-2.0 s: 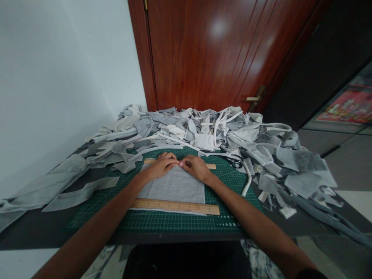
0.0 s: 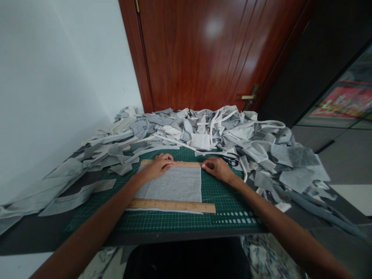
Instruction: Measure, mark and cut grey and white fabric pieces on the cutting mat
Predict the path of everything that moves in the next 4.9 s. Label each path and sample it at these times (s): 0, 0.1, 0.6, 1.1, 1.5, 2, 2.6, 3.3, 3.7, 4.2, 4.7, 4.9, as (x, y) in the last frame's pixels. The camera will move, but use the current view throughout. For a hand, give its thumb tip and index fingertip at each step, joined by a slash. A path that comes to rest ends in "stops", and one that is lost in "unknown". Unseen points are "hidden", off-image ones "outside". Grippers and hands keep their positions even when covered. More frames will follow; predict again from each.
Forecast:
pink tailor's chalk: (203, 166) (203, 166) (180, 162) (163, 165) (171, 165) (190, 165) (161, 163) (153, 165) (176, 165) (180, 155) (153, 163) (150, 164)
left hand: (171, 165)/(178, 165) (172, 164)/(178, 165) (160, 164)/(166, 161) (159, 164)/(160, 166) (158, 164)/(160, 167) (158, 164)/(160, 166) (146, 166)/(151, 163) (147, 165)/(151, 165) (148, 164)/(150, 165) (176, 175)/(179, 166) (184, 178)/(188, 165) (185, 178)/(188, 163)
right hand: (204, 167)/(202, 168) (203, 167)/(202, 169) (179, 162)/(179, 164) (164, 166)/(162, 167) (172, 166)/(169, 167) (190, 167)/(189, 168) (161, 163)/(159, 165) (155, 166)/(152, 166) (177, 167)/(175, 167) (176, 154)/(177, 156) (154, 164)/(153, 165) (152, 166)/(150, 166)

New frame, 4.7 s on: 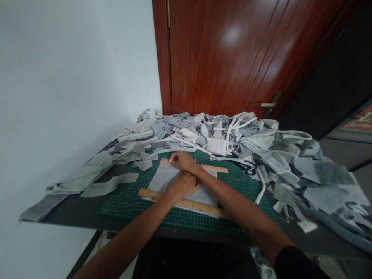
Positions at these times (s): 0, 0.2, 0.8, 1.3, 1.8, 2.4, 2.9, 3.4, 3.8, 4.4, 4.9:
pink tailor's chalk: (170, 161) (168, 162) (160, 161) (174, 162) (163, 162) (201, 151) (214, 156) stops
left hand: (200, 179)/(204, 167) (200, 179)/(203, 165) (202, 181)/(203, 167) (203, 179)/(202, 171) (205, 182)/(203, 167) (200, 176)/(203, 168) (196, 173)/(199, 170) (197, 171)/(199, 166) stops
right hand: (172, 163)/(170, 163) (169, 164)/(168, 164) (159, 162)/(158, 163) (174, 164)/(174, 165) (164, 163)/(163, 164) (201, 152)/(200, 152) (212, 168)/(210, 167) (210, 167)/(208, 164) (209, 167)/(208, 164) (210, 167)/(208, 164) (237, 162)/(234, 164)

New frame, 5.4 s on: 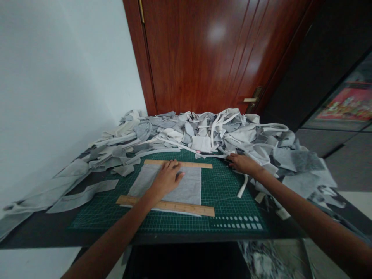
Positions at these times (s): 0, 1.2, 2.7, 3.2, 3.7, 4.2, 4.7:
black tailor's scissors: (229, 160) hidden (225, 173) (225, 167) stops

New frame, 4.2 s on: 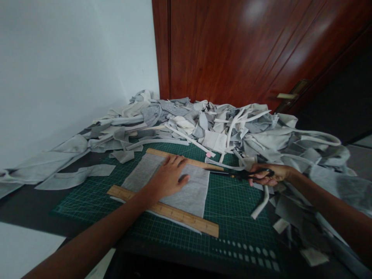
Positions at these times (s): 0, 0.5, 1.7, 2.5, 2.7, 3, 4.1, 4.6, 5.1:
black tailor's scissors: (239, 174) (238, 175) (231, 174) (230, 173) (230, 172) (229, 173) (221, 175) (221, 174) (216, 174)
left hand: (187, 176)/(189, 162) (188, 176)/(189, 162) (187, 177)/(189, 163) (188, 177)/(190, 163) (188, 177)/(188, 161) (188, 177)/(187, 155) (188, 177)/(186, 154) (188, 178)/(185, 154) (188, 178)/(183, 149)
right hand: (255, 177)/(252, 186) (254, 179)/(252, 185) (252, 179)/(248, 182) (246, 178)/(248, 180) (244, 181)/(248, 179) (246, 174)/(246, 182) (234, 178)/(237, 183) (234, 176)/(237, 183) (224, 174)/(229, 182)

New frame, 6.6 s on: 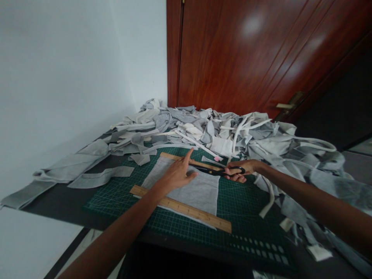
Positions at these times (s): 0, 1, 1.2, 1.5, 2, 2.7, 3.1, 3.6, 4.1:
black tailor's scissors: (216, 172) (217, 172) (218, 173) (217, 172) (213, 168) (212, 170) (211, 167) (210, 168) (208, 169)
left hand: (195, 173)/(193, 146) (207, 171)/(207, 162) (206, 170)/(207, 161) (205, 168)/(205, 160) (204, 167)/(204, 156) (203, 167)/(204, 153) stops
right hand: (226, 172)/(229, 179) (222, 174)/(227, 178) (222, 175)/(227, 178) (221, 178)/(228, 176) (217, 170)/(221, 175) (216, 169)/(220, 177) (214, 165)/(220, 173) (213, 169)/(218, 174) (212, 172)/(216, 174)

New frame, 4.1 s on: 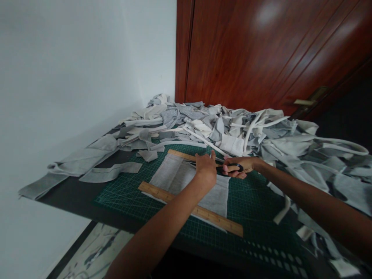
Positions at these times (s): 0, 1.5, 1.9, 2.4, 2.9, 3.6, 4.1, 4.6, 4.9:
black tailor's scissors: (218, 168) (214, 166) (214, 166) (208, 166) (207, 166) (206, 165) (203, 165) stops
left hand: (210, 164)/(213, 152) (208, 172)/(212, 152) (207, 173)/(212, 152) (205, 179)/(212, 150) (204, 179)/(217, 151) (204, 179)/(216, 151) (199, 177)/(207, 150) stops
right hand: (223, 172)/(226, 174) (214, 172)/(217, 171) (214, 170)/(217, 171) (208, 163)/(212, 171) (207, 166)/(210, 171) (205, 164)/(210, 171) (205, 163)/(209, 170) (198, 162)/(203, 168) (198, 168)/(204, 169)

